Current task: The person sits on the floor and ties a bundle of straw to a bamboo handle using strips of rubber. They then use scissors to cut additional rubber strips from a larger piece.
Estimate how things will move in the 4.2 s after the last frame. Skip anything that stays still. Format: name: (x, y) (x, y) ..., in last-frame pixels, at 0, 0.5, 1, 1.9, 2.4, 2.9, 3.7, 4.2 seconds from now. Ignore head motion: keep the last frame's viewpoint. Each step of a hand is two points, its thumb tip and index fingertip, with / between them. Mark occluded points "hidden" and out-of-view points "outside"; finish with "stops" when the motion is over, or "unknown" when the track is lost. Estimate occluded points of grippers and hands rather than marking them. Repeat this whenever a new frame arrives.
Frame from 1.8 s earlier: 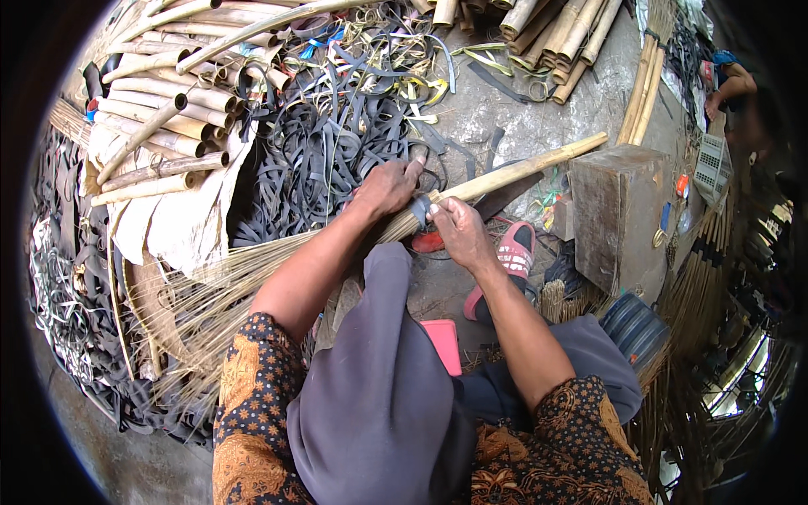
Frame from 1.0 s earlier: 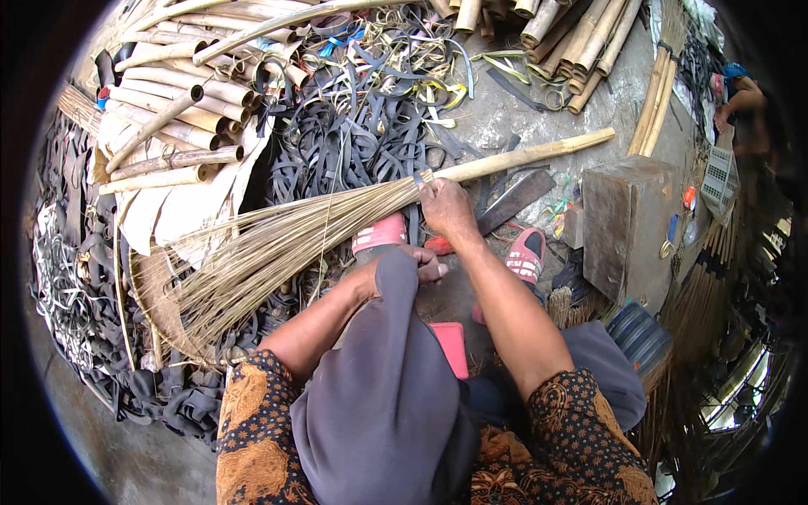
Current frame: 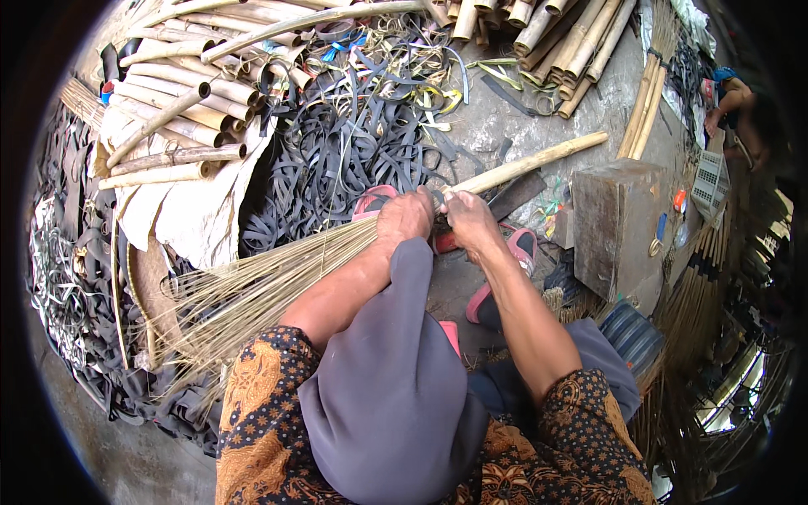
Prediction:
dark rubber strip: (437, 202) (438, 203) (436, 199) (451, 208) (449, 209) (448, 211) (441, 218) (433, 220)
left hand: (418, 203)/(416, 202) (436, 223)/(426, 211) (415, 215)/(406, 206) (427, 238)/(420, 232) (439, 238)/(420, 210) (421, 220)/(410, 209) (437, 222)/(416, 205) (436, 229)/(430, 227)
right hand: (446, 194)/(442, 208) (446, 201)/(440, 217) (444, 221)/(437, 227) (462, 231)/(460, 241) (452, 213)/(455, 233) (458, 229)/(448, 237) (456, 266)/(446, 269) (439, 229)/(437, 223)

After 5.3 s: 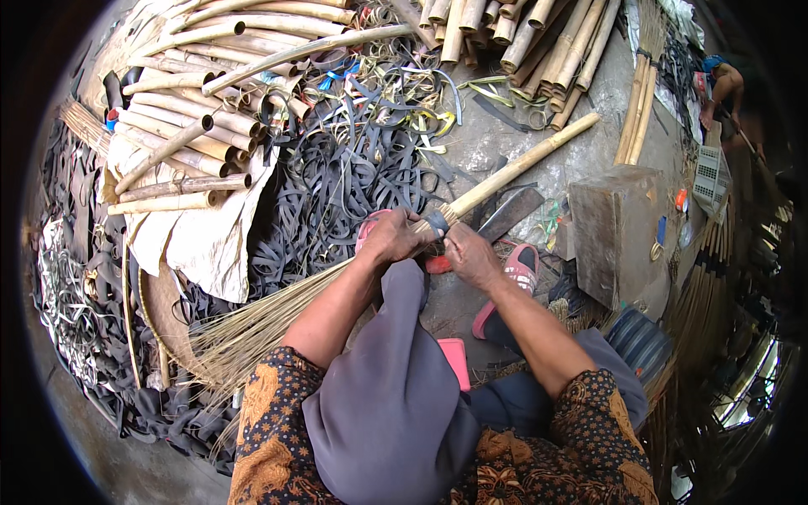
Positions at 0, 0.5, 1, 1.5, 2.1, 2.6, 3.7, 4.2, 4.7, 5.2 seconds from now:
machete with red handle: (495, 226) (495, 226) (489, 232) (519, 253) (505, 239) (477, 250) (466, 270) (499, 266) (479, 262) (464, 275)
left hand: (438, 241)/(414, 224) (436, 235)/(412, 224) (433, 239)/(415, 215) (416, 229)/(411, 224) (411, 226)/(410, 225) (413, 224)/(408, 218) (431, 236)/(408, 214) (410, 231)/(409, 225) (430, 241)/(409, 222) (405, 230)/(403, 225)
right hand: (447, 241)/(453, 241) (440, 242)/(448, 236) (470, 240)/(498, 239) (501, 253)/(498, 260) (488, 261)/(491, 270) (484, 266)/(491, 273) (475, 278)/(482, 283) (481, 279)/(485, 286) (480, 276)/(486, 284) (466, 285)/(474, 289)

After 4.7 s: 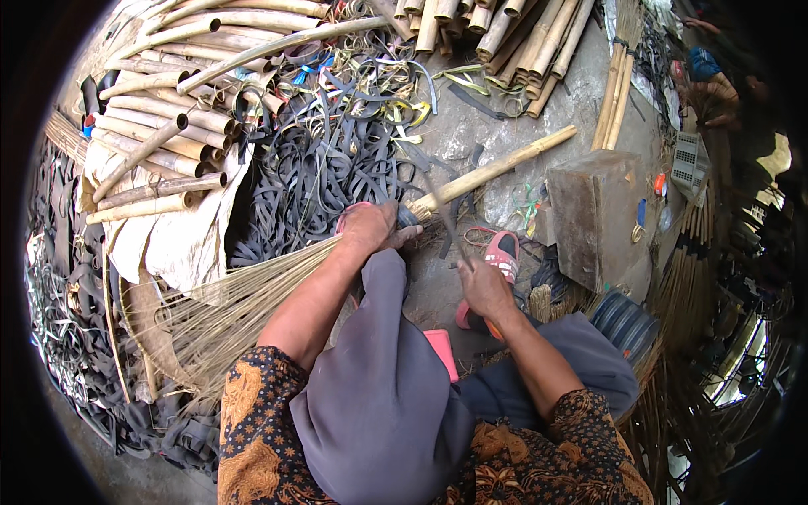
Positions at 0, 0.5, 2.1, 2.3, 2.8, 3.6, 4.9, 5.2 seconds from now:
machete with red handle: (460, 250) (445, 264) (441, 264) (470, 247) (460, 254) (453, 257) (461, 248) (460, 246)
left hand: (409, 231)/(387, 214) (383, 222)/(381, 217) (380, 214)/(377, 208) (383, 222)/(378, 215) (387, 223)/(377, 212) (380, 219)/(375, 213) (414, 235)/(389, 213) (409, 227)/(389, 211)
right hand: (461, 264)/(467, 273) (448, 274)/(456, 279) (450, 265)/(457, 269) (461, 262)/(467, 267) (454, 263)/(461, 265) (448, 269)/(453, 273) (458, 266)/(464, 270) (455, 264)/(461, 267)

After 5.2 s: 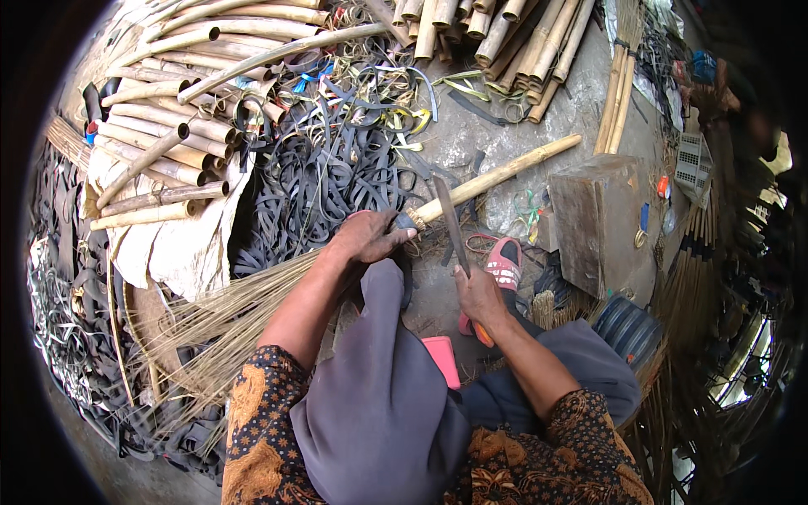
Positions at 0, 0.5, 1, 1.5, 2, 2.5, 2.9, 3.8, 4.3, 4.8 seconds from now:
straw broom with bamboo handle: (376, 235) (375, 228) (370, 225) (387, 234) (389, 229) (383, 228) (384, 227) (409, 261) (406, 240) (400, 244)
machete with red handle: (461, 255) (478, 251) (469, 227) stops
dark rubber strip: (404, 223) (402, 214) (394, 209) (417, 215) (423, 210) (423, 210) (424, 208) (455, 244) (446, 223) (439, 214)
dark rubber strip: (453, 231) (453, 231) (454, 202) (453, 230) (472, 205) (403, 220) (400, 223) (415, 259) (411, 232) (413, 237)
left hand: (410, 236)/(391, 219) (392, 248)/(370, 210) (371, 251)/(357, 215) (396, 252)/(378, 225) (393, 256)/(371, 222) (382, 235)/(373, 225) (380, 227)/(376, 216) (406, 291)/(410, 251) (408, 267)/(405, 227) (409, 258)/(396, 224)
right hand: (456, 271)/(463, 274) (464, 258)/(456, 265) (440, 223)/(439, 213) (467, 241)/(469, 237) (476, 246)/(469, 236) (409, 227)/(396, 240) (410, 226)/(397, 244) (428, 254)/(433, 249) (437, 242)/(441, 228) (423, 209)/(416, 231)

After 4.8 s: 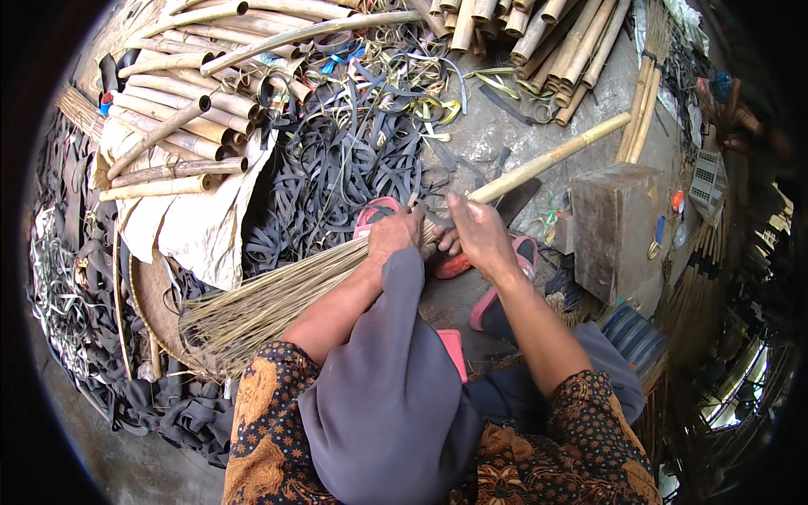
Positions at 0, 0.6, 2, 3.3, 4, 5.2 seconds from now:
straw broom with bamboo handle: (419, 234) (417, 219) (432, 226) (433, 230) (419, 225) (444, 243)
dark rubber strip: (463, 206) (454, 197) (470, 208) (472, 212) (458, 208) (488, 229)
dark rubber strip: (436, 227) (440, 245) (440, 227) (443, 226) (435, 225) (440, 249)
left hand: (427, 248)/(417, 213) (424, 243)/(415, 212) (427, 252)/(426, 230) (433, 253)/(423, 214) (430, 246)/(415, 208) (443, 260)/(437, 253)
right hand: (449, 201)/(439, 222) (472, 291)/(472, 303) (452, 248)/(447, 252) (451, 229)/(454, 247) (448, 240)/(442, 254) (464, 242)/(460, 234)

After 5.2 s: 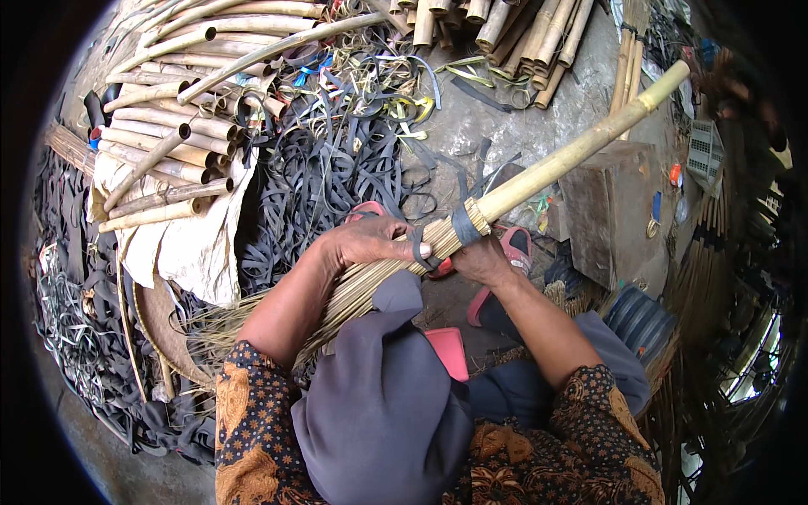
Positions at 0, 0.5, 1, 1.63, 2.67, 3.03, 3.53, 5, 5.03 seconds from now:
straw broom with bamboo handle: (423, 244) (406, 225) (400, 225) (401, 225) (405, 226) (439, 201) stops
dark rubber strip: (465, 225) (449, 209) (438, 197) (440, 201) (447, 209) (452, 209) (452, 209) hidden hidden
dark rubber strip: (420, 250) (416, 218) (413, 218) (413, 216) (418, 220) (434, 225) (434, 225) hidden hidden
left hand: (425, 260)/(423, 253) (427, 240)/(401, 216) (425, 238)/(401, 217) (416, 227)/(393, 209) (408, 234)/(396, 204) (360, 237)/(350, 210) (282, 173)/(274, 155) (334, 147)/(309, 116) (334, 149)/(307, 118)
right hand: (450, 239)/(445, 231) (432, 205)/(418, 184) (432, 224)/(440, 226) (421, 239)/(431, 235) (450, 249)/(455, 247) (525, 273)/(525, 266) (645, 371)/(640, 363) (561, 304)/(570, 314) (563, 302)/(568, 311)

